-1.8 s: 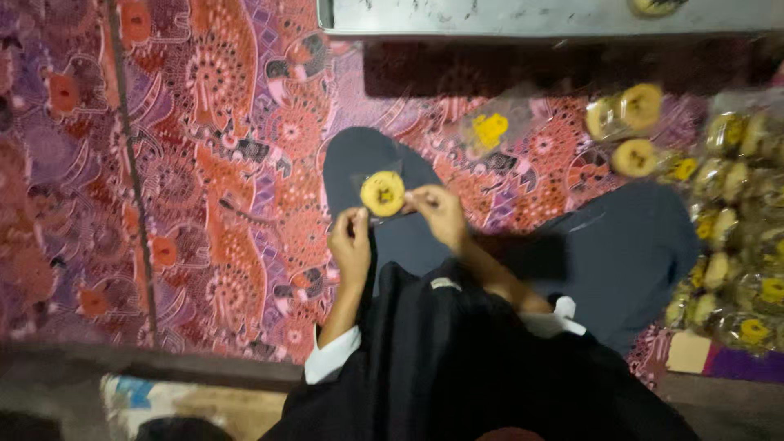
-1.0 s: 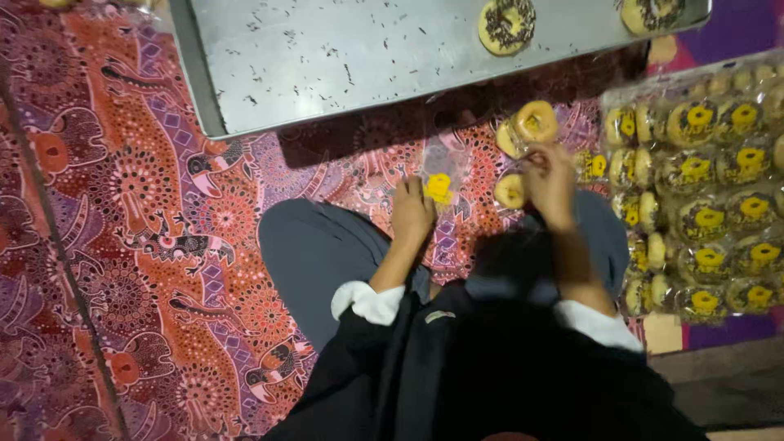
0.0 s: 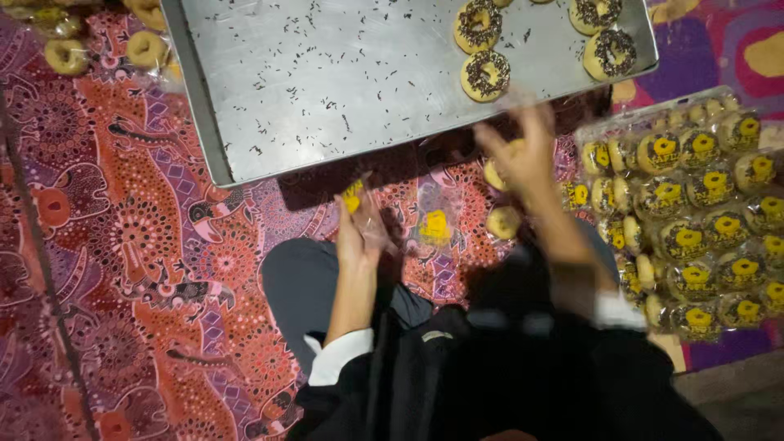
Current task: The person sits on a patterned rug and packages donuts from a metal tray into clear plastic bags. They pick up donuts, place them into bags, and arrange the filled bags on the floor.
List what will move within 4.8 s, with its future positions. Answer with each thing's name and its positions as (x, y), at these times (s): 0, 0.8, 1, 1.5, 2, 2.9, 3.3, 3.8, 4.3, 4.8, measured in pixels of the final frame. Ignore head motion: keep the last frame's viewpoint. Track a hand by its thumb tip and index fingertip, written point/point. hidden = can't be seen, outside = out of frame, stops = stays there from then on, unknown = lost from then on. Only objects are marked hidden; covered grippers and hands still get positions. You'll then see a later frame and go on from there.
sprinkled donut: (485, 75) (441, 226) (435, 241) (476, 340) (442, 345) (478, 244) (516, 223) stops
sprinkled donut: (609, 54) (609, 54) (609, 54) (609, 54) (609, 54) (609, 54) (609, 54) (609, 54) (594, 79) (454, 104)
clear bag with yellow logo: (360, 206) (432, 220) (429, 236) (474, 340) (440, 352) (478, 245) (517, 223) stops
clear bag with yellow logo: (435, 223) (435, 223) (435, 223) (435, 223) (435, 223) (435, 223) (438, 232) (434, 240) (357, 234) (362, 247)
left hand: (343, 195)/(372, 189) (438, 230)/(425, 209) (438, 245)/(424, 229) (463, 311)/(467, 305) (400, 318)/(444, 305) (448, 277)/(449, 262) (428, 238)/(422, 191) (430, 247)/(416, 192) (340, 220)/(354, 213) (346, 231)/(357, 228)
right hand: (473, 150)/(507, 114) (462, 269)/(511, 215) (464, 273)/(486, 251) (488, 316)/(482, 300) (433, 338)/(427, 322) (491, 250)/(483, 230) (432, 205)/(429, 198) (424, 218)/(430, 212) (567, 86)/(605, 68) (581, 70)/outside

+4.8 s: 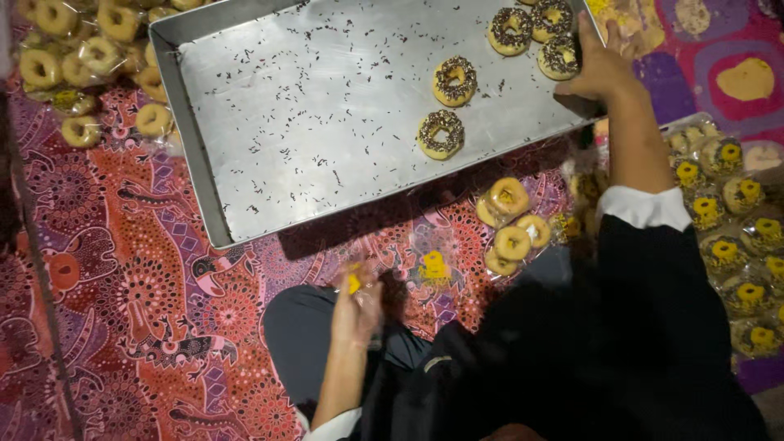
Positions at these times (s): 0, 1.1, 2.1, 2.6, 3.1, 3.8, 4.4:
metal tray: (374, 104) (386, 176) stops
sprinkled donut: (440, 134) (425, 274) (430, 403) (325, 378) (540, 238) stops
sprinkled donut: (454, 81) (454, 81) (454, 81) (454, 81) (454, 81) (454, 81) (460, 265)
clear bag with yellow logo: (356, 285) (415, 286) (426, 425) (324, 382) (541, 241) stops
clear bag with yellow logo: (432, 262) (432, 262) (432, 262) (432, 262) (432, 262) (398, 258) (382, 253)
left hand: (341, 269)/(352, 264) (423, 284)/(428, 268) (400, 423)/(433, 393) (319, 397)/(316, 393) (426, 274)/(417, 232) (375, 252)/(386, 243) (361, 262)/(388, 235)
right hand: (560, 92)/(588, 10) (456, 329)/(481, 285) (432, 399)/(425, 382) (352, 360)/(355, 355) (471, 230)/(466, 222) (422, 293)/(412, 266) (442, 293)/(504, 232)

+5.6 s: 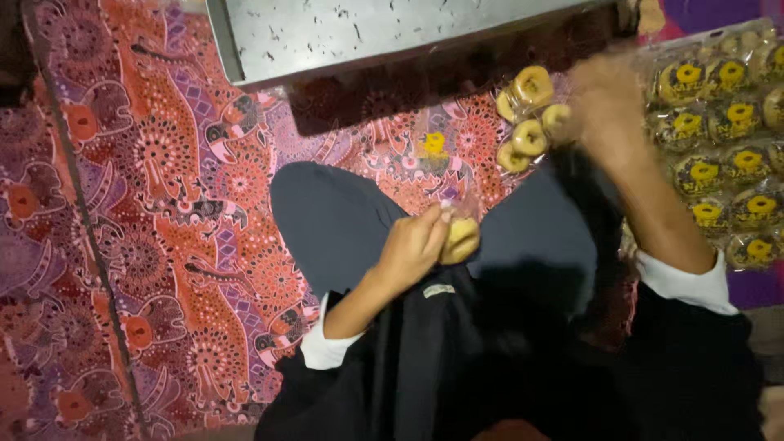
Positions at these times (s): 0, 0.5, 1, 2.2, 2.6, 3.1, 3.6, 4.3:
sprinkled donut: (458, 239) (408, 226) (391, 228) (574, 92) stops
sprinkled donut: outside outside outside outside outside outside (475, 154) (442, 176)
clear bag with yellow logo: (457, 230) (408, 225) (391, 229) (579, 92) stops
clear bag with yellow logo: (434, 145) (434, 145) (434, 145) (439, 145) (408, 128) (391, 125) (436, 137) (429, 170)
clear bag with yellow logo: hidden hidden hidden hidden hidden (424, 118) (425, 117) (464, 143)
left hand: (456, 228)/(455, 227) (377, 197)/(381, 195) (381, 245)/(384, 240) (431, 156)/(415, 109) (426, 131)/(390, 113) (371, 117)/(399, 114) (426, 135)/(427, 126) (434, 154)/(449, 152)
right hand: (497, 177)/(495, 153) (419, 180)/(404, 179) (412, 216)/(410, 202) (425, 127)/(427, 121) (443, 136)/(431, 131) outside (471, 170)/(545, 114) (473, 183)/(499, 134)

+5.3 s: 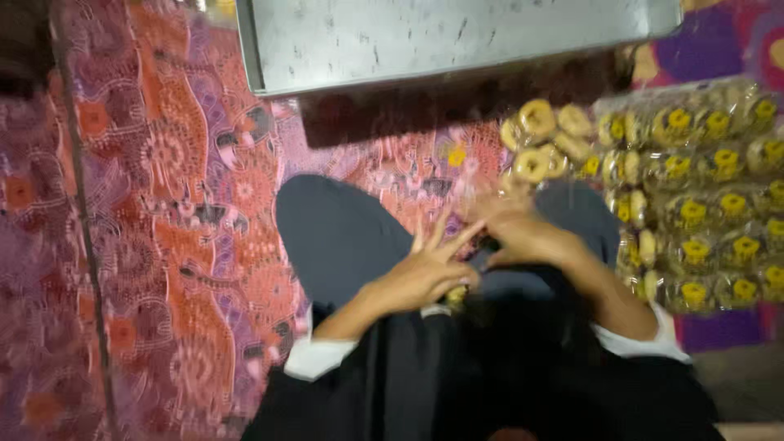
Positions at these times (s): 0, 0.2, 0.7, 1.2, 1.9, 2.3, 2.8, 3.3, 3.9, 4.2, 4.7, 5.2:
sprinkled donut: (457, 292) (443, 240) (331, 216) (513, 144) (583, 131) stops
sprinkled donut: hidden hidden hidden hidden hidden hidden outside outside (565, 57) (468, 137) (448, 157) (470, 241)
clear bag with yellow logo: (457, 292) (442, 245) (334, 216) (513, 145) (589, 139) (589, 139) (589, 139) (589, 139) hidden hidden hidden hidden
clear bag with yellow logo: (457, 156) (457, 156) (457, 156) (457, 156) (483, 171) (494, 199) (467, 217) (414, 138) (433, 119) (434, 131) (444, 151) (469, 240)
left hand: (463, 259)/(467, 254) (426, 219)/(454, 206) (326, 236)/(321, 241) (440, 189)/(433, 178) (465, 152)/(479, 164) (485, 186)/(484, 181) (481, 161)/(489, 159) (400, 120)/(424, 121) (411, 104)/(441, 100) (421, 119)/(443, 113) (448, 165)/(437, 142) (458, 217)/(466, 215)
right hand: (480, 259)/(463, 222) (439, 252)/(429, 234) (355, 212)/(354, 208) (512, 149)/(525, 134) (490, 177)/(494, 148) (495, 189)/(492, 169) (510, 192)/(492, 194) outside (551, 73)/outside (469, 162)/(536, 99) (479, 173)/(483, 150) (480, 213)/(479, 203)

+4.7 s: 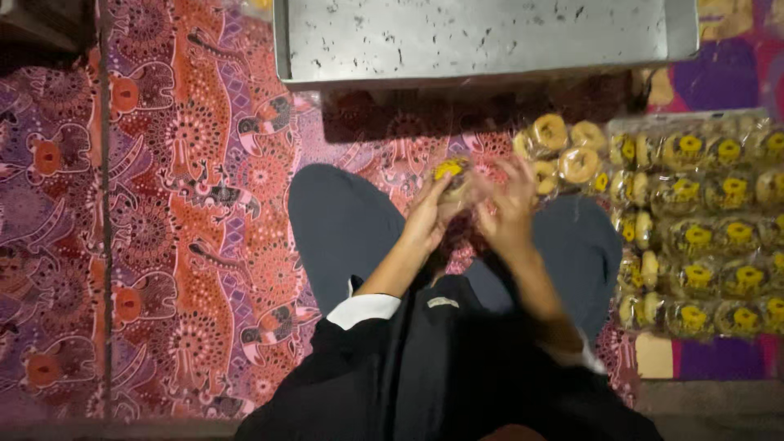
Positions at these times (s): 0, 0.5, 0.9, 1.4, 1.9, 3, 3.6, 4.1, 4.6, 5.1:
sprinkled donut: (578, 164) (578, 164) (578, 164) (578, 164) (578, 164) (578, 164) (587, 177) (555, 194) (538, 195) (464, 157)
sprinkled donut: (452, 181) (467, 260) (451, 271) (344, 204) (351, 222) (247, 34) hidden hidden hidden hidden
clear bag with yellow logo: (450, 175) (468, 258) (453, 271) (351, 208) (356, 225) (243, 42) hidden hidden hidden hidden
bagged donut: (549, 131) (549, 131) (549, 131) (549, 131) (549, 131) (549, 131) (562, 143) (543, 139) (283, 130) (195, 0)
left hand: (452, 188)/(443, 166) (457, 236)/(464, 236) (451, 257)/(474, 249) (339, 232)/(336, 232) (336, 244)/(334, 236) (248, 53)/(250, 52) (551, 148)/(527, 167) (528, 148)/(520, 144) (284, 144)/(298, 137) outside
right hand: (480, 196)/(485, 175) (478, 233)/(478, 223) (466, 272)/(449, 256) (377, 209)/(376, 206) (367, 217)/(365, 203) (524, 213)/(524, 208) (586, 169)/(605, 160) (566, 189)/(582, 169) (539, 197)/(557, 169) (480, 174)/(504, 144)

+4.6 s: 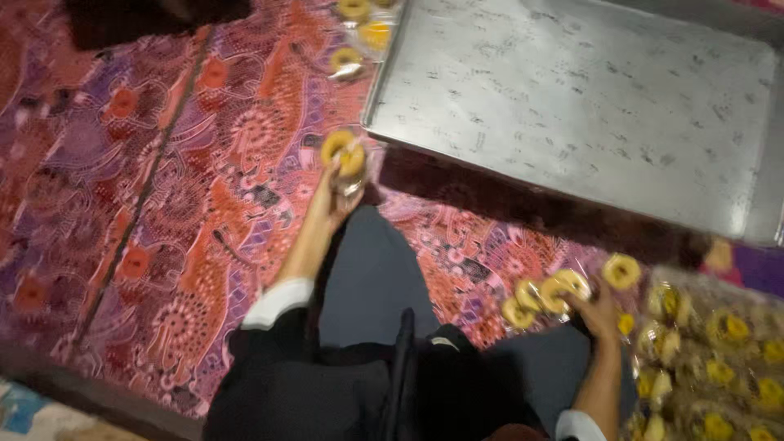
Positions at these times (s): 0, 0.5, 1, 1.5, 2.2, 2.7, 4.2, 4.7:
sprinkled donut: (532, 295) (532, 295) (532, 295) (532, 295) (483, 274) (501, 302) (313, 73) (306, 76)
sprinkled donut: (621, 272) (621, 272) (621, 272) (621, 272) (609, 270) (612, 266) (415, 181) hidden
sprinkled donut: (561, 292) (497, 228) (410, 200) (330, 30) hidden hidden hidden hidden
bagged donut: (343, 152) (311, 21) (309, 29) hidden hidden hidden hidden hidden
left hand: (339, 163)/(352, 161) (303, 13)/(321, 22) (371, 195)/(369, 173) (310, 50)/(300, 44) (469, 274)/(472, 261) (507, 308)/(506, 290) (313, 57)/(288, 47) (379, 191)/(378, 161)
right hand: (561, 294)/(587, 273) (509, 251)/(542, 231) (412, 208)/(423, 188) (487, 240)/(492, 230) (600, 268)/(617, 258) (618, 273)/(644, 267) (414, 162)/(404, 160) (397, 149)/(392, 146)

